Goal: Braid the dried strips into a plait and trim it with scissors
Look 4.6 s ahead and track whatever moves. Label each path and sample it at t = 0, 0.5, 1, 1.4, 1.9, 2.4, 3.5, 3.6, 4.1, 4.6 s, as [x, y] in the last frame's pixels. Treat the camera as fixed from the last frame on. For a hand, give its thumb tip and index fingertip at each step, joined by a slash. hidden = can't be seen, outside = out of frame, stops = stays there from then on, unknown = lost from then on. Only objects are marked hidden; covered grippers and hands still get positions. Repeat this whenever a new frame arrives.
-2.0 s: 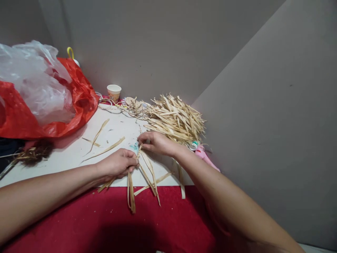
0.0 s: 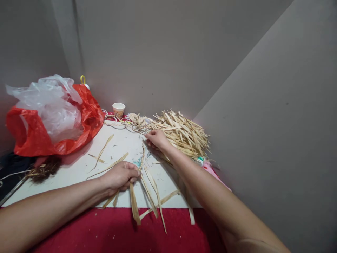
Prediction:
straw plait with loose ends: [142, 164] [141, 162] [140, 162] [140, 163] [142, 162] [132, 149] [137, 145] stops
long tapered dried strip: [158, 198] [158, 197] [158, 197] [158, 197] [157, 196] [156, 192] [157, 192] [157, 192] [157, 191] [160, 190]
left hand: [143, 175]/[137, 178] [140, 173]/[136, 179] [140, 171]/[135, 175] [140, 172]/[135, 176] [141, 174]/[135, 179] [133, 157]/[129, 160] [139, 148]/[137, 148] [138, 147]/[136, 148] [135, 148]/[134, 149] [135, 149]/[134, 151]
right hand: [143, 136]/[146, 140] [145, 135]/[145, 136] [141, 151]/[144, 156] [142, 151]/[146, 151] [150, 136]/[149, 137] [143, 127]/[143, 128] [140, 140]/[138, 141] [138, 140]/[137, 139] [133, 134]/[134, 132] [145, 133]/[145, 134]

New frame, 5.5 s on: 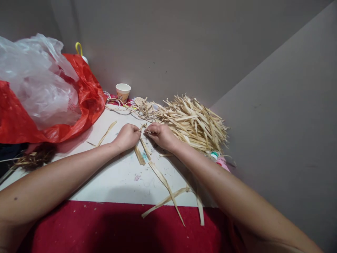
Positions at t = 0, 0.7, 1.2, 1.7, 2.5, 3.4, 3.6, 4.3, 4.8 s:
straw plait with loose ends: [142, 131] [141, 127] [142, 126] stops
left hand: [139, 135]/[138, 140] [138, 130]/[141, 134] [139, 127]/[141, 130] [138, 126]/[140, 129] [145, 123]/[144, 128] [140, 127]/[141, 133] [141, 127]/[144, 130] [146, 127]/[145, 129] [143, 126]/[143, 129]
right hand: [149, 134]/[145, 136] [154, 132]/[150, 126] [160, 123]/[153, 119] [145, 113]/[145, 112] [168, 124]/[162, 115] [152, 131]/[150, 134] [150, 135]/[148, 139] [147, 124]/[145, 124] [143, 120]/[142, 120]

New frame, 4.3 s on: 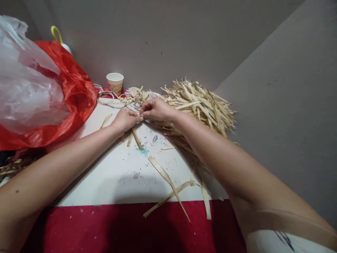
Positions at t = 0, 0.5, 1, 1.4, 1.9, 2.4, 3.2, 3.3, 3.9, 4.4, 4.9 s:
straw plait with loose ends: [139, 119] [139, 118] [139, 119] [138, 118] [140, 118] [139, 120] [142, 121] [142, 122] [138, 122] [135, 120] [125, 111]
left hand: [142, 120]/[141, 123] [139, 120]/[139, 123] [138, 120]/[140, 124] [138, 120]/[138, 121] [138, 120]/[140, 120] [139, 122]/[140, 122] [138, 123]/[140, 125] [138, 123]/[139, 125] [136, 124]/[136, 126] [137, 123]/[135, 125] [126, 111]/[121, 110]
right hand: [143, 117]/[141, 117] [139, 113]/[138, 113] [143, 117]/[137, 118] [142, 118]/[135, 116] [144, 117]/[144, 117] [142, 121]/[141, 122] [144, 123]/[147, 124] [145, 123]/[148, 123] [150, 123]/[149, 119] [151, 108]/[152, 112] [197, 102]/[204, 102]

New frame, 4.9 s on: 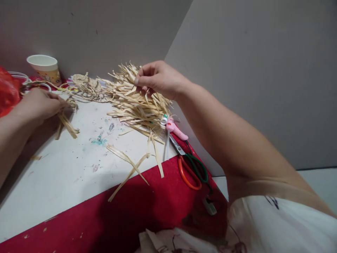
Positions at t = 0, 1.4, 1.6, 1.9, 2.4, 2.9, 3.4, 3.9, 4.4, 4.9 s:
straw plait with loose ends: [68, 108] hidden hidden [59, 114] [65, 118] [66, 117] [64, 113] stops
tangled bundle of straw cord: [88, 87] [88, 87] [88, 87] [88, 87] [88, 87] [88, 87] [87, 90] [83, 90] [93, 82] [97, 82]
right hand: [133, 86]/[137, 85] [102, 100]/[98, 99] [98, 101]/[96, 101] [93, 106]/[91, 105] [92, 112]/[94, 112] [91, 111]/[93, 111] [101, 97]/[104, 95] [85, 102]/[90, 99] [92, 97]/[94, 95] [93, 99]/[94, 97]

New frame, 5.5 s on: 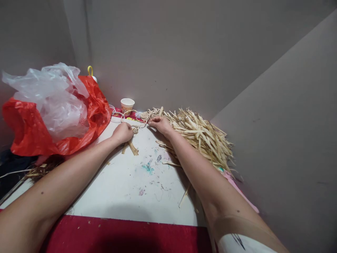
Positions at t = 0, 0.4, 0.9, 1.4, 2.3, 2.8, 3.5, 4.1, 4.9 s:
straw plait with loose ends: [134, 132] [134, 132] [136, 132] [138, 129] [124, 122] [120, 124] stops
orange and green scissors: [265, 245] [265, 245] [265, 245] [265, 245] [265, 245] [265, 245] [265, 245] [265, 245] [258, 244]
left hand: [133, 133]/[132, 135] [134, 133]/[132, 136] [134, 133]/[132, 135] [138, 130]/[134, 132] [124, 123]/[122, 125] [143, 125]/[146, 119] [145, 126]/[147, 122] [149, 128]/[149, 127] [150, 127]/[150, 122]
right hand: [148, 124]/[149, 124] [147, 124]/[147, 124] [147, 125]/[146, 125] [147, 122]/[147, 123] [147, 125]/[146, 124] [147, 125]/[147, 124] [147, 124]/[148, 125] [185, 76]/[185, 86] [261, 252]/[253, 227]

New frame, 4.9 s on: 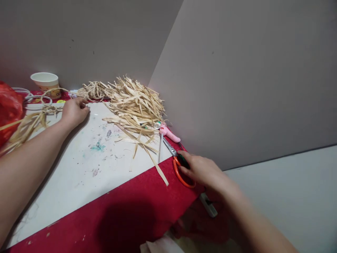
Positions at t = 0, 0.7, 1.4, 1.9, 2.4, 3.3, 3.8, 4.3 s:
orange and green scissors: [179, 162] [227, 158] [115, 42] [109, 14] outside [124, 116] [120, 102] [102, 106]
left hand: [88, 109]/[87, 104] [87, 110]/[87, 105] [83, 109]/[83, 109] [130, 118]/[131, 118] [126, 119]/[123, 118] [81, 111]/[82, 112] [79, 109]/[80, 110] [85, 112]/[87, 112]
right hand: [182, 165]/[178, 154] [225, 162]/[224, 142] [113, 21]/[118, 45] unknown

